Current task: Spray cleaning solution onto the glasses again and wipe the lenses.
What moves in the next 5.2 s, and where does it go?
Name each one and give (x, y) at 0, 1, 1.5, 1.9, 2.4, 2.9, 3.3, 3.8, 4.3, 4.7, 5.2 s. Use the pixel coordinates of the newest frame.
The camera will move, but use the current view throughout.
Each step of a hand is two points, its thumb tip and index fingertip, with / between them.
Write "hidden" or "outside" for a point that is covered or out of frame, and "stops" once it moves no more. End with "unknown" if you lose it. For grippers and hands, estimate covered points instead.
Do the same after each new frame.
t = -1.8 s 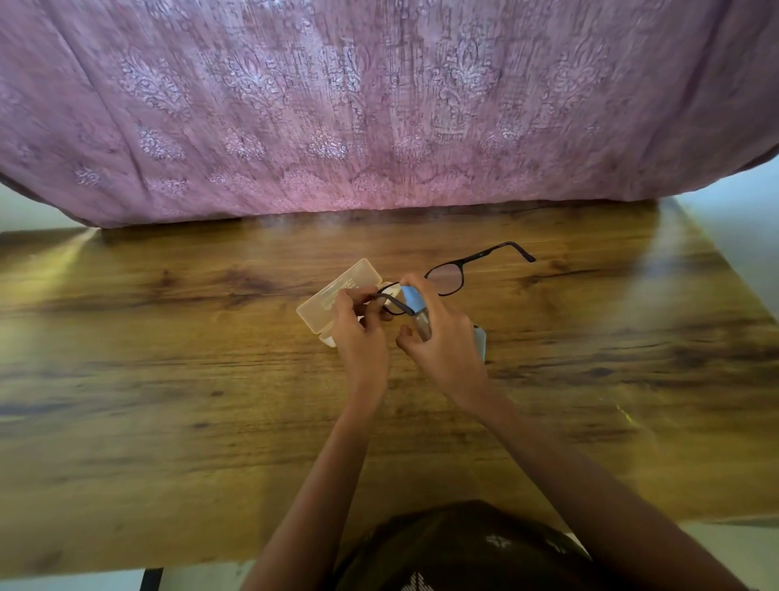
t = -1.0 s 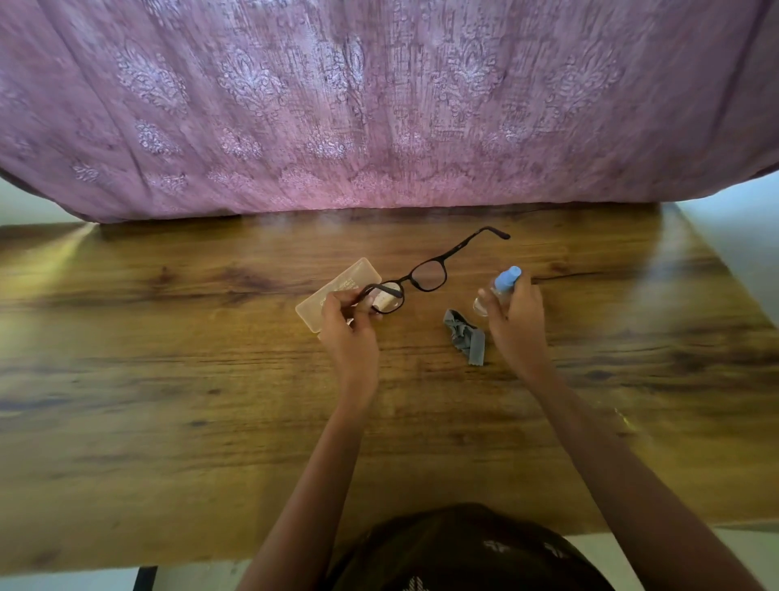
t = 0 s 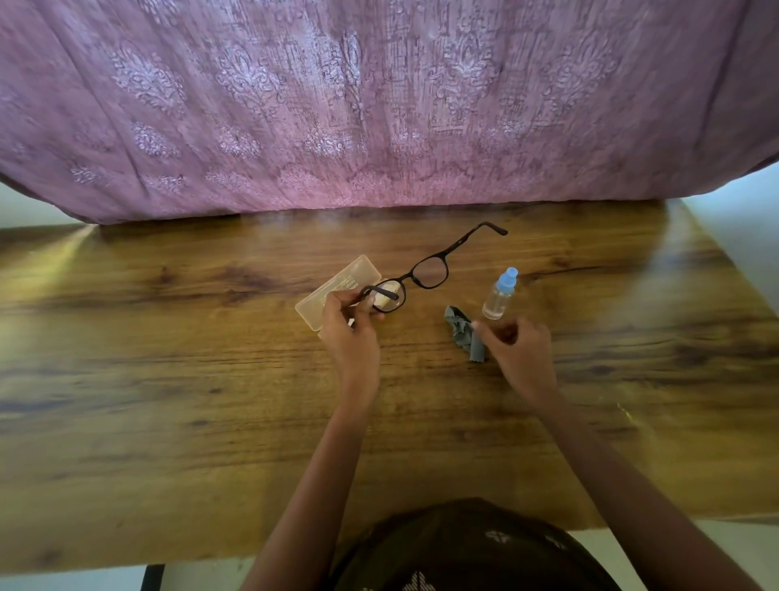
black-framed glasses: (408, 278) (418, 280) stops
grey wiping cloth: (465, 334) (422, 332) (414, 346) (406, 350) (406, 358) (408, 299) (417, 316) (407, 352) (407, 352) (406, 352) (408, 343)
left hand: (363, 297)/(363, 293) (371, 316)/(376, 300) (374, 313)/(377, 300) (372, 316)/(377, 301) (374, 313)/(381, 302) (377, 311)/(383, 301) (376, 309)/(381, 301) stops
right hand: (472, 327)/(495, 333) (421, 308)/(417, 289) (420, 319)/(414, 299) (409, 326)/(400, 306) (410, 323)/(399, 303) (417, 319)/(406, 299) (423, 314)/(411, 292) (415, 332)/(400, 312) (413, 330)/(401, 310) (410, 327)/(399, 308) (411, 319)/(403, 300)

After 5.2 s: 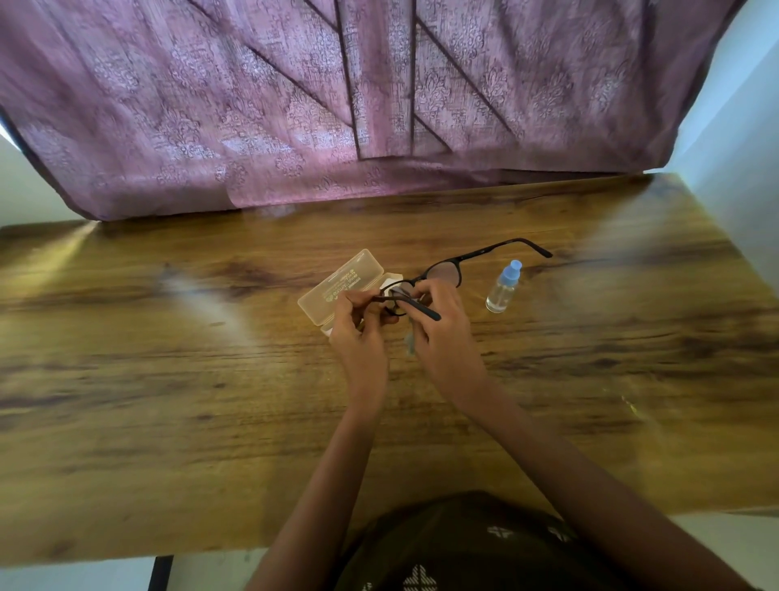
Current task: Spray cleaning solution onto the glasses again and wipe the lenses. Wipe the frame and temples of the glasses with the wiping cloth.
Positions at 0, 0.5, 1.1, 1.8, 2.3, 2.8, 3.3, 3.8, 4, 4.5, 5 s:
black-framed glasses: (420, 279) (419, 277) (409, 277) (410, 277) (408, 278) (408, 280) (405, 298) (402, 295) stops
grey wiping cloth: (410, 338) (404, 294) (405, 302) (406, 312) (407, 315) (444, 307) (443, 306) (438, 306) (436, 278) (418, 274) (412, 280)
left hand: (373, 304)/(379, 294) (375, 298)/(379, 292) (359, 300)/(365, 287) (363, 300)/(368, 290) (365, 301)/(367, 292) (366, 304)/(367, 297) (371, 267)/(390, 281) (403, 289)/(410, 302) (402, 287)/(409, 299) stops
right hand: (413, 313)/(405, 295) (411, 310)/(395, 294) (423, 318)/(403, 298) (416, 312)/(407, 292) (412, 311)/(399, 290) (446, 271)/(445, 261) (437, 273)/(433, 265) (435, 273)/(435, 260) (447, 281)/(434, 261) (451, 280)/(431, 264) (434, 289)/(416, 269)

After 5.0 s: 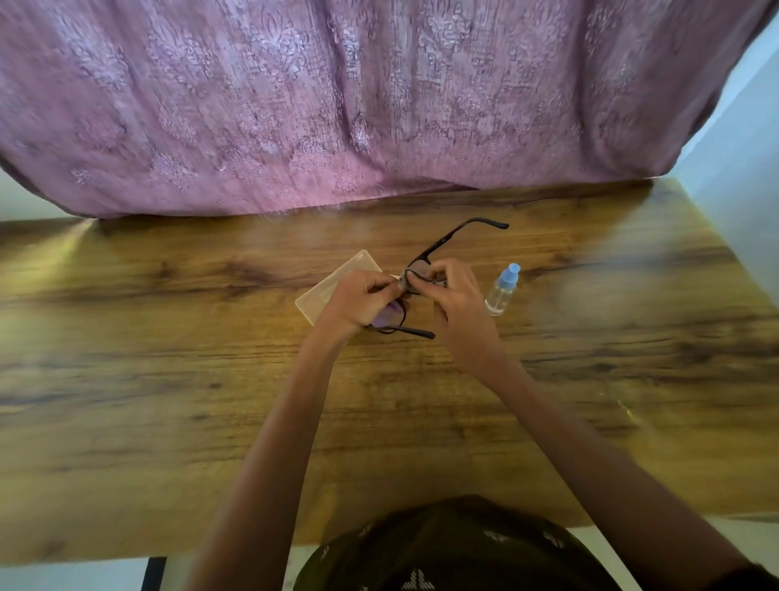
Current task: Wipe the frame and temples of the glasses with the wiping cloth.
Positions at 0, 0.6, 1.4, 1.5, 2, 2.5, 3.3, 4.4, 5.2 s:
black-framed glasses: (403, 294) (402, 298) (397, 295) (399, 297) (398, 297) (394, 295) (387, 298) (392, 298) (385, 298)
left hand: (400, 285)/(407, 300) (398, 290)/(400, 304) (392, 289)/(398, 299) (395, 289)/(398, 302) (393, 289)/(397, 302) (388, 285)/(394, 296) (383, 292)/(388, 301) (388, 292)/(398, 301) (381, 290)/(388, 294)

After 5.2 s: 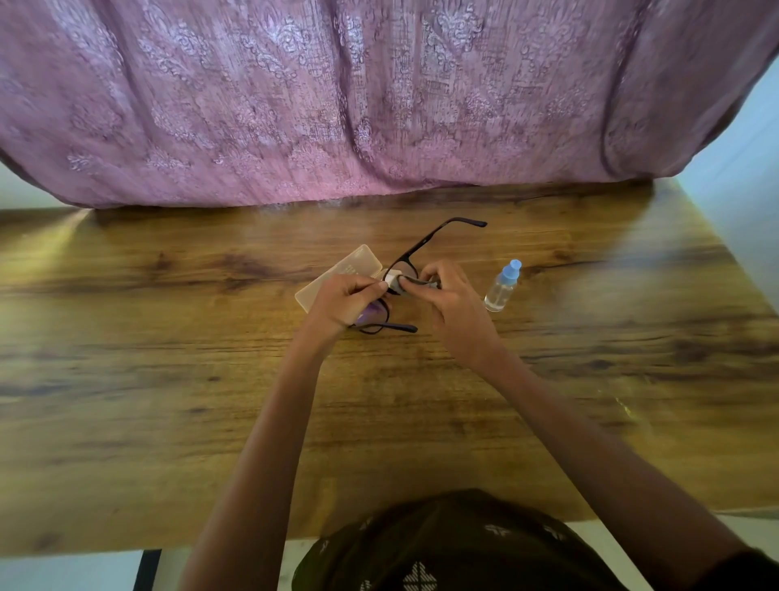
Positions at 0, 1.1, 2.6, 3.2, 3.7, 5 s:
black-framed glasses: (386, 292) (389, 283) (403, 265) (399, 276) (390, 281) (386, 268)
grey wiping cloth: (400, 284) (416, 327) (440, 272) (416, 281) (433, 273) (401, 294)
left hand: (382, 284)/(390, 288) (386, 276)/(392, 282) (409, 245)/(414, 244) (411, 255)/(422, 250) (394, 261)/(401, 262) (395, 236)/(403, 234)
right hand: (432, 295)/(406, 276) (423, 300)/(404, 288) (456, 232)/(456, 221) (428, 253)/(420, 241) (454, 244)/(451, 231) (410, 274)/(407, 259)

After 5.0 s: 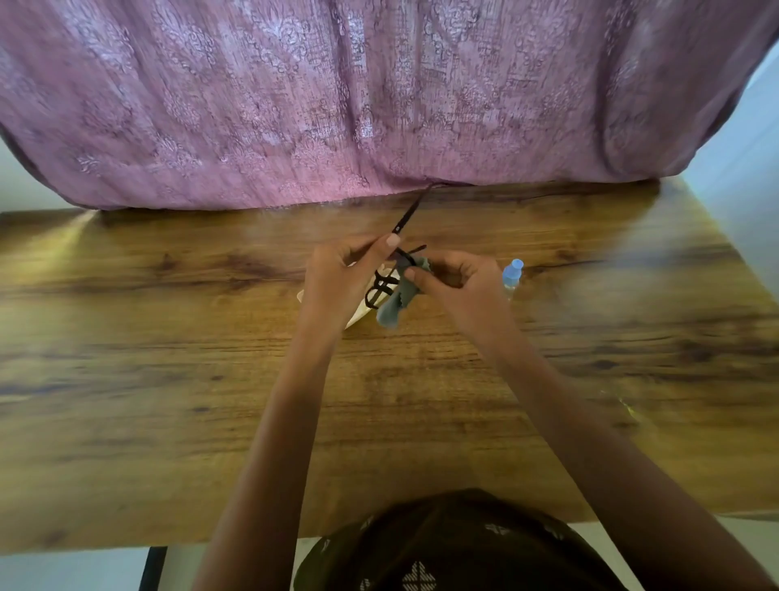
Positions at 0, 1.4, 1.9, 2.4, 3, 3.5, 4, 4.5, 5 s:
black-framed glasses: (386, 268) (422, 250) (418, 253) (408, 240) (406, 247) (396, 247) (390, 248) (405, 254) (399, 245)
grey wiping cloth: (402, 294) (432, 257) (422, 267) (410, 271) (404, 310) (406, 342) (419, 356) (415, 254) (398, 300)
left hand: (395, 236)/(403, 234) (425, 239)/(430, 237) (423, 240)/(423, 242) (431, 234)/(427, 246) (414, 216)/(413, 225) (403, 210)/(405, 216) (397, 209)/(402, 217) (412, 228)/(415, 236) (404, 214)/(404, 225)
right hand: (410, 274)/(407, 259) (453, 243)/(451, 250) (444, 246)/(438, 244) (426, 254)/(416, 249) (410, 290)/(408, 289) (406, 323)/(410, 321) (420, 339)/(425, 333) (423, 250)/(425, 242) (401, 289)/(410, 285)

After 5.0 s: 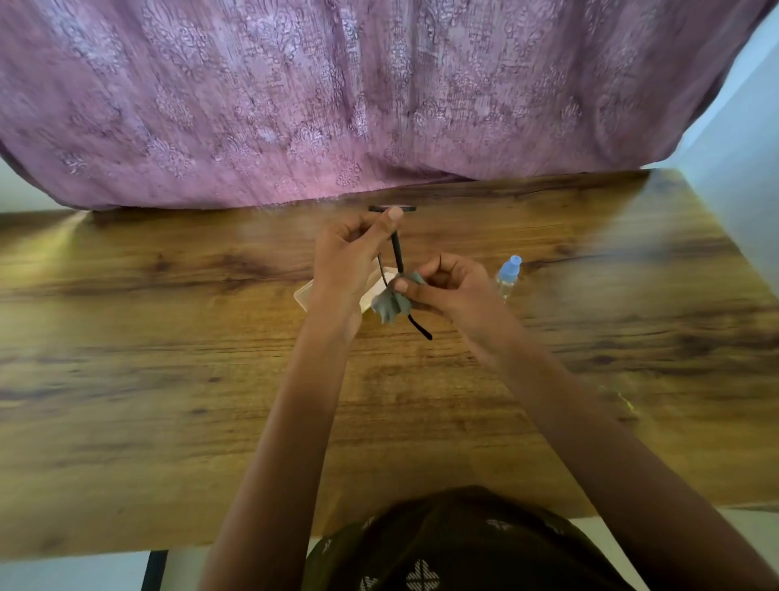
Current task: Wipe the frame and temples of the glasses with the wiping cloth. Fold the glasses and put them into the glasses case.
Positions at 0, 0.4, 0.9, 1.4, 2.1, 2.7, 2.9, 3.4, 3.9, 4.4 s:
black-framed glasses: (396, 244) (391, 230) (395, 203) (421, 238) (417, 301) (406, 319) (399, 325) (388, 328) (389, 318) (386, 318)
grey wiping cloth: (396, 300) (408, 333) (448, 340) stops
left hand: (401, 212)/(401, 223) (383, 208)/(396, 217) (373, 221)/(381, 211) (364, 264)/(380, 247) (363, 275)/(340, 241) (358, 287)/(351, 272) (354, 291)/(349, 277) (340, 286)/(343, 276) (351, 311)/(358, 297) (356, 320)/(368, 312)
right hand: (398, 288)/(408, 284) (408, 322)/(422, 313) (444, 332)/(442, 315) (487, 255)/(462, 269) (472, 268)/(473, 260) (443, 306)/(437, 293) (436, 314)/(426, 303) (412, 358)/(407, 316) (424, 313)/(418, 290) (426, 307)/(414, 282)

